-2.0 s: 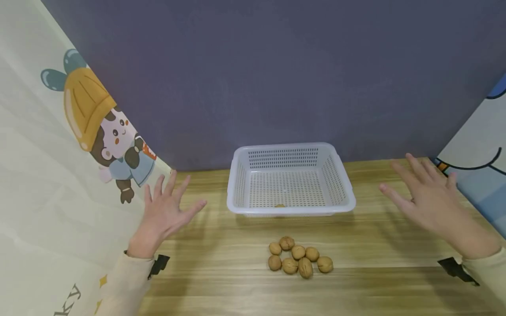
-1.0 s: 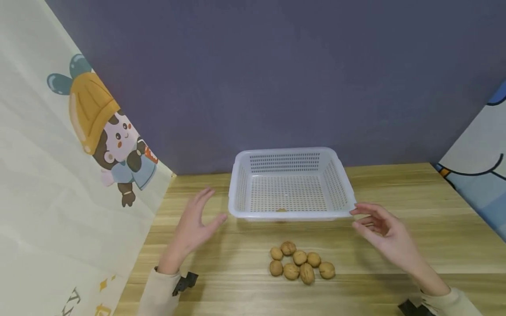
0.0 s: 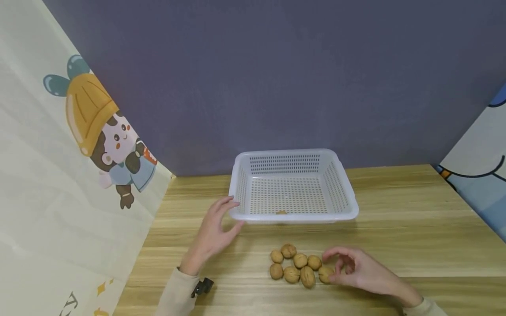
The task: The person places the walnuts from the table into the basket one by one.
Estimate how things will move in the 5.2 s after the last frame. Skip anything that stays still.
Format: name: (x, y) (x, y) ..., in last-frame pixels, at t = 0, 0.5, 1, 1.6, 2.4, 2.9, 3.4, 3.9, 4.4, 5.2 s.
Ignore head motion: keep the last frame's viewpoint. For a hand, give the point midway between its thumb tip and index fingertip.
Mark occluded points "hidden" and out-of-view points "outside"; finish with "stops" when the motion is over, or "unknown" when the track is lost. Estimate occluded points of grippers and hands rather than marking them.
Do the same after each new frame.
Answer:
light brown walnut: (327, 274) (327, 274) (326, 276) (325, 269) (325, 218) (313, 185) (298, 162) (292, 162) (293, 176) (292, 184)
right hand: (330, 271) (333, 277) (332, 279) (333, 272) (327, 221) (315, 187) (300, 163) (295, 164) (295, 177) (295, 180)

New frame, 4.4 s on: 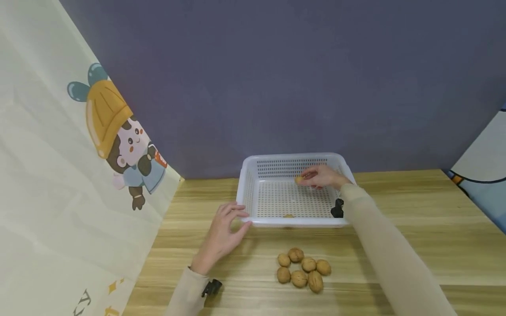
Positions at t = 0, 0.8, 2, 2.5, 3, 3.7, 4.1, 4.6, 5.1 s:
light brown walnut: (323, 268) (323, 268) (323, 268) (323, 268) (323, 268) (323, 264) (323, 253) (316, 229) (307, 202)
right hand: (302, 180) (302, 183) (313, 210) (319, 258) (323, 266) (325, 269) (325, 256) (319, 232) (311, 204)

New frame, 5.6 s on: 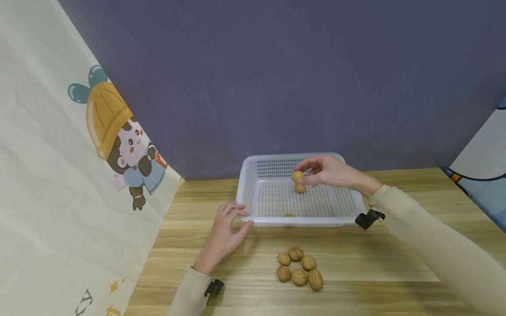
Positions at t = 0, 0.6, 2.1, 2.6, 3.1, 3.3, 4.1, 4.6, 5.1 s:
light brown walnut: (298, 176) (289, 162) (287, 186) stops
right hand: (300, 177) (289, 162) (289, 186) (286, 184) (285, 197) (285, 193) (308, 245) (315, 251) (313, 258)

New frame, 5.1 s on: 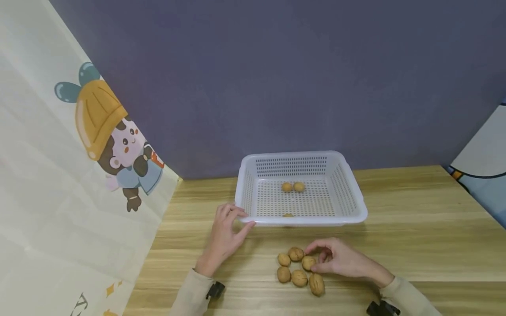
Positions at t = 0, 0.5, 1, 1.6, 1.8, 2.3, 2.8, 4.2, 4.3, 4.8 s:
light brown walnut: (308, 262) (308, 262) (313, 252) (312, 208) (307, 194) (301, 163) (298, 162) (298, 179) stops
right hand: (311, 264) (311, 265) (317, 255) (315, 210) (312, 194) (305, 163) (300, 162) (302, 176) (303, 174) (296, 168)

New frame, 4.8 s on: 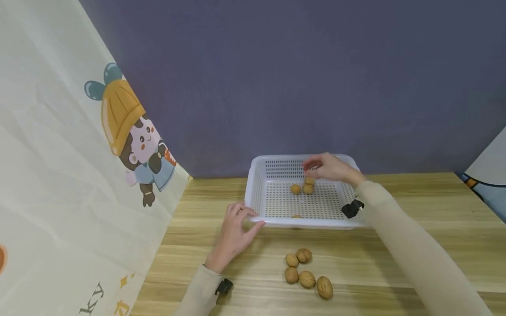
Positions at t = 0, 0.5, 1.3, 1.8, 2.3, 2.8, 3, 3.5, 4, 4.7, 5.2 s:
darker brown walnut: (304, 255) (304, 255) (304, 255) (302, 258) (302, 257) (299, 255) (298, 252) (300, 225) (296, 191) (292, 163) (288, 151)
right hand: (306, 170) (297, 205) (301, 258) (301, 263) (302, 263) (299, 258) (299, 255) (301, 228) (298, 194) (293, 163) (289, 150)

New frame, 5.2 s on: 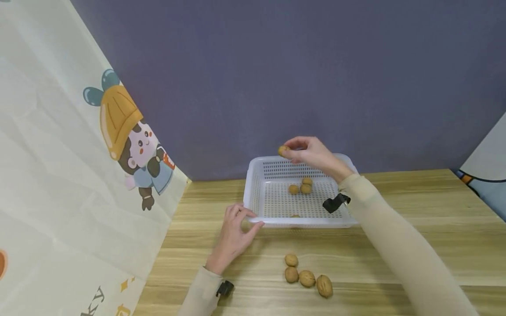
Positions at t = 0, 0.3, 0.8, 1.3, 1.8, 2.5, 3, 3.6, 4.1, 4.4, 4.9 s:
darker brown walnut: (284, 151) (285, 149) (292, 165) (298, 176) (297, 184) stops
right hand: (285, 151) (287, 148) (295, 164) (299, 176) (300, 183) (304, 167) (305, 189) (306, 231) (321, 272) (324, 282) (325, 288)

